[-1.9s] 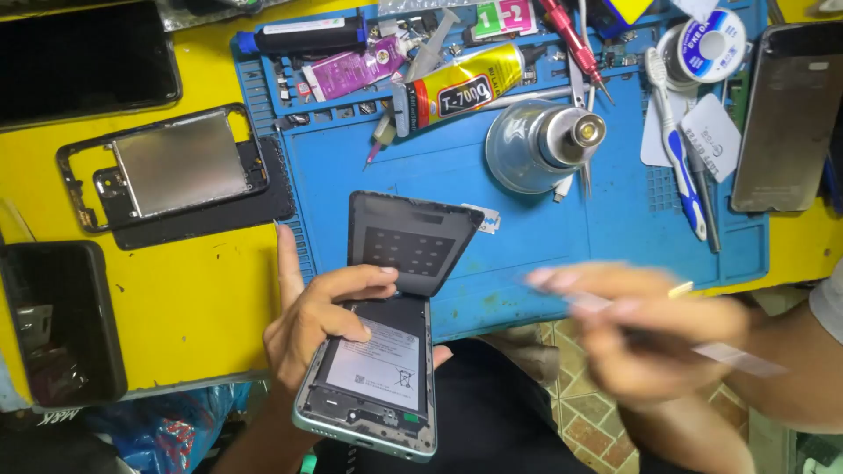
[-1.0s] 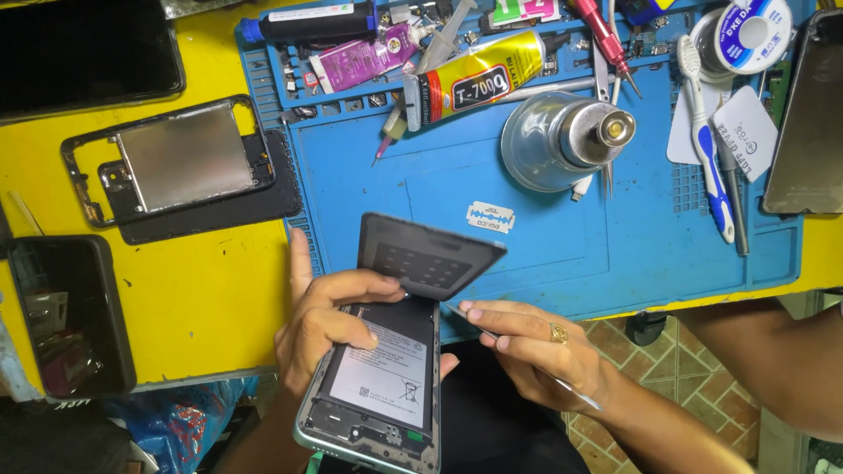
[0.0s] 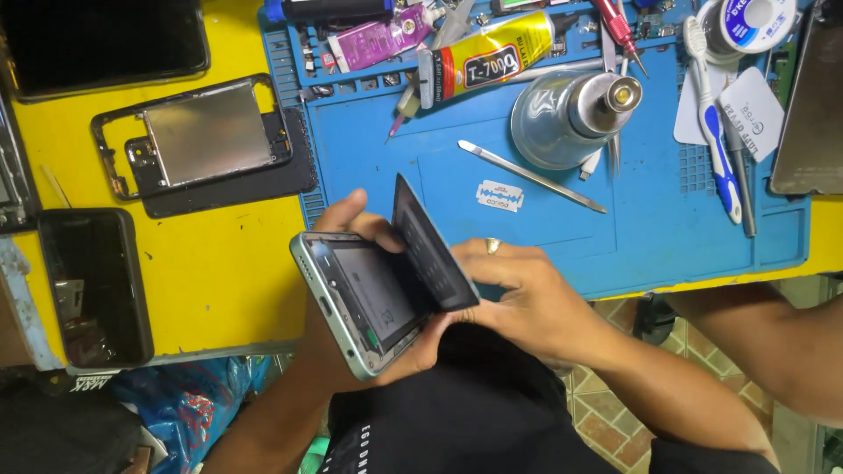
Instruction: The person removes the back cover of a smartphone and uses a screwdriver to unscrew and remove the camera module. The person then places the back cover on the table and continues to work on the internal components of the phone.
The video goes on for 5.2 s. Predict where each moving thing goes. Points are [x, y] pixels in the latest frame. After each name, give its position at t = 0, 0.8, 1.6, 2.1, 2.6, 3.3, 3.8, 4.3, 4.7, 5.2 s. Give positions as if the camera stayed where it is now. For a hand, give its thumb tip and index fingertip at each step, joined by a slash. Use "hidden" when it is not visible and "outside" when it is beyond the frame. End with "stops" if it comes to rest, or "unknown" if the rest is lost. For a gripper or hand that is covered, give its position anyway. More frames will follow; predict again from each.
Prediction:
teal smartphone body with exposed battery: [369, 298] [366, 296] [361, 294] [358, 289] [351, 282] [351, 267] [302, 286] [312, 252] [325, 239] [323, 237]
teal phone back cover with dark lining: [429, 253] [456, 225] [459, 225] [452, 231] [448, 228] [426, 225] [338, 256] [349, 232] [356, 217] [362, 218]
left hand: [445, 316]/[363, 199] [431, 309]/[361, 198] [424, 311]/[363, 193] [421, 311]/[361, 190] [405, 313]/[349, 172] [410, 310]/[344, 164] [420, 312]/[288, 180] [406, 298]/[311, 176] [414, 290]/[316, 162] [410, 292]/[312, 163]
right hand: [446, 315]/[427, 283] [449, 292]/[463, 299] [448, 290]/[453, 293] [449, 287]/[432, 270] [446, 287]/[423, 269] [451, 288]/[469, 294] [412, 320]/[416, 295] [404, 352]/[412, 271] [433, 301]/[443, 297] [434, 294]/[455, 294]

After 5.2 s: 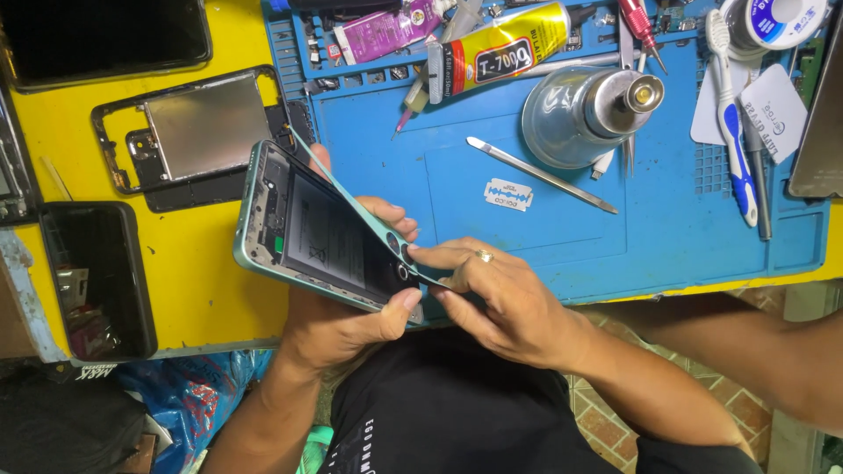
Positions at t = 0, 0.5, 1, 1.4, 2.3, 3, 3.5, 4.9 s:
teal smartphone body with exposed battery: [327, 238] [324, 242] [319, 248] [364, 285] [368, 296] [362, 294] [362, 291] [336, 249]
teal phone back cover with dark lining: [366, 219] [358, 220] [356, 223] [411, 265] [451, 248] [460, 236] [460, 235] [370, 227]
left hand: [415, 295]/[315, 162] [410, 298]/[321, 157] [410, 296]/[325, 155] [436, 319]/[361, 197] [445, 344]/[382, 217] [435, 330]/[387, 222] [427, 327]/[382, 218] [414, 312]/[356, 178]
right hand: [439, 297]/[460, 296] [442, 296]/[460, 296] [442, 297]/[457, 296] [428, 335]/[431, 299] [439, 294]/[434, 254] [446, 283]/[435, 270] [446, 280]/[438, 275] [441, 303]/[465, 302]

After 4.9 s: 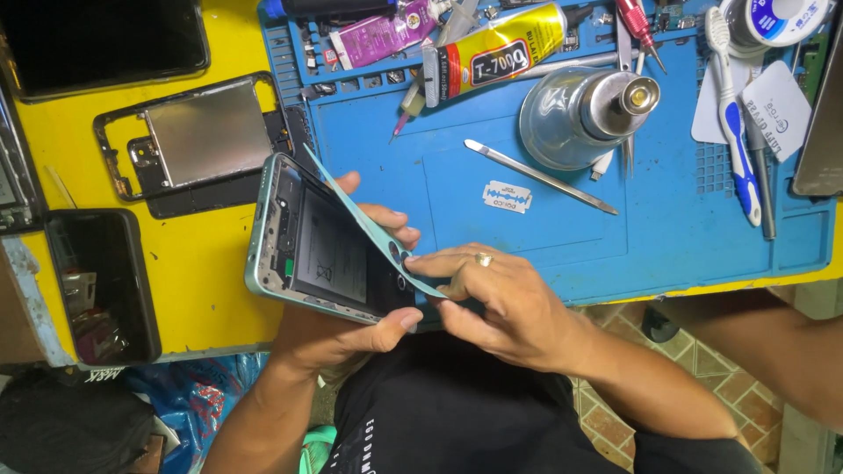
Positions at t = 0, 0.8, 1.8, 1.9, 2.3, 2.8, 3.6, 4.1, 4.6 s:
teal smartphone body with exposed battery: [333, 253] [337, 256] [327, 295] [339, 311] [388, 334] [380, 330] [373, 327] [368, 311] [325, 255]
teal phone back cover with dark lining: [367, 230] [380, 238] [374, 275] [383, 288] [442, 298] [483, 250] [492, 232] [490, 230] [398, 235]
left hand: [411, 315]/[353, 181] [415, 326]/[366, 197] [434, 339]/[394, 239] [429, 353]/[366, 224] [439, 363]/[397, 249] [457, 349]/[385, 240] [448, 344]/[391, 241] [435, 338]/[399, 250] [414, 307]/[360, 196]
right hand: [439, 306]/[463, 304] [444, 304]/[466, 307] [436, 357]/[422, 293] [446, 388]/[422, 288] [428, 363]/[427, 297] [453, 296]/[449, 300] [459, 281]/[476, 306] [456, 282]/[472, 303] [415, 360]/[422, 291]

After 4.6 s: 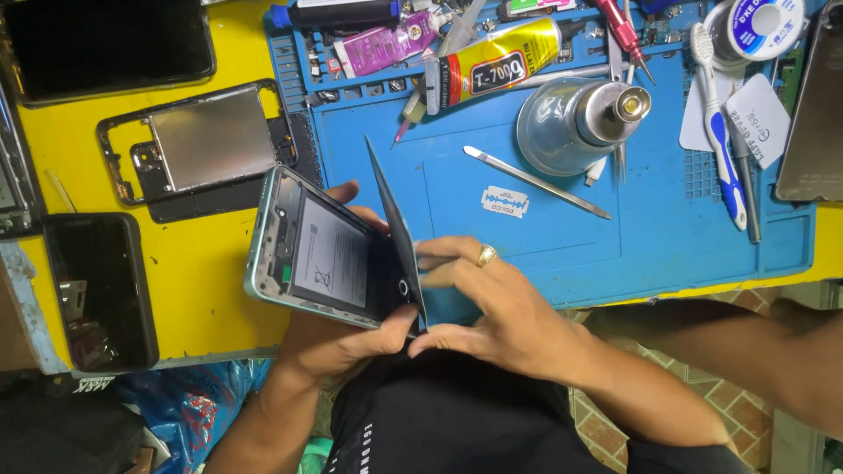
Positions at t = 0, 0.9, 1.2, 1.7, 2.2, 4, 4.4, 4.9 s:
teal smartphone body with exposed battery: [329, 255] [338, 235] [339, 234] [339, 233] [339, 234] hidden [374, 368] [382, 359]
teal phone back cover with dark lining: [399, 237] [402, 219] [409, 214] [415, 211] [414, 211] [423, 288] [474, 275] [488, 255]
left hand: [415, 307]/[363, 199] [414, 302]/[365, 191] [408, 304]/[365, 187] [403, 304]/[369, 179] [400, 306]/[372, 179] unknown
right hand: [416, 360]/[423, 292] [449, 307]/[477, 311] [445, 303]/[479, 309] [450, 301]/[478, 305] [455, 297]/[482, 302] [427, 322]/[400, 259] [415, 296]/[397, 269] [433, 281]/[422, 276]

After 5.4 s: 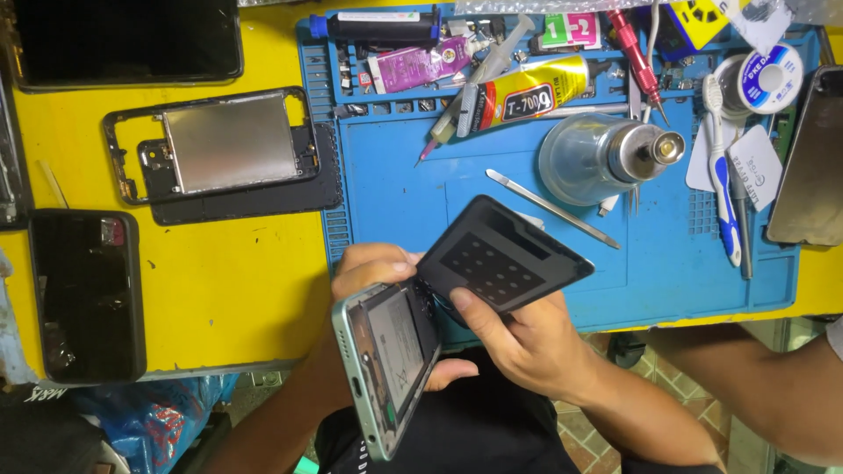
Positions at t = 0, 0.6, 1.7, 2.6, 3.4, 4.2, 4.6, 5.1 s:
teal smartphone body with exposed battery: [390, 358] [386, 370] [378, 356] [378, 356] [369, 354] [383, 361] [392, 365] [389, 364]
teal phone back cover with dark lining: [498, 263] [442, 262] [432, 221] [431, 234] [426, 214] [457, 217] stops
slim metal pry tool: [553, 208] [553, 208] [557, 205] outside [664, 349] [490, 341] [499, 344] [499, 343]
left hand: [469, 376]/[400, 274] [459, 380]/[373, 309] [466, 362]/[377, 304] [462, 371]/[379, 306] [456, 363]/[367, 300] [449, 362]/[380, 323] [450, 358]/[388, 327] [456, 359]/[395, 328]
right hand: [459, 297]/[441, 266] [448, 303]/[442, 276] [559, 253]/[565, 237] [732, 248]/[759, 215] [632, 344]/[625, 313] [457, 335]/[469, 325] [467, 338]/[482, 331] [466, 336]/[478, 328]

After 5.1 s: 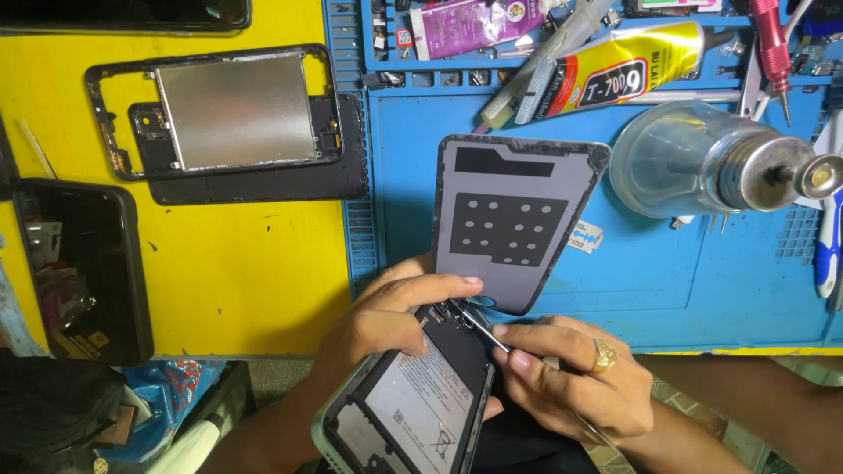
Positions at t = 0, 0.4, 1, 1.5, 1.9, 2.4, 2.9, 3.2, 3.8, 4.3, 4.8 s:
teal smartphone body with exposed battery: [414, 399] [415, 400] [424, 404] [429, 408] [437, 410] [441, 412] [442, 412] [443, 415] [448, 415] [446, 415] [441, 412]
teal phone back cover with dark lining: [510, 224] [509, 222] [514, 224] [517, 225] [520, 227] [519, 224] [523, 223] [523, 228] [528, 228] [525, 226] [517, 216]
left hand: [490, 397]/[423, 358] [468, 366]/[412, 365] [471, 375]/[418, 365] [455, 362]/[428, 356] [465, 382]/[435, 360] [483, 398]/[440, 363] [461, 385]/[441, 366] [486, 401]/[443, 363] [467, 391]/[445, 371] [462, 390]/[439, 373] [469, 388]/[437, 372]

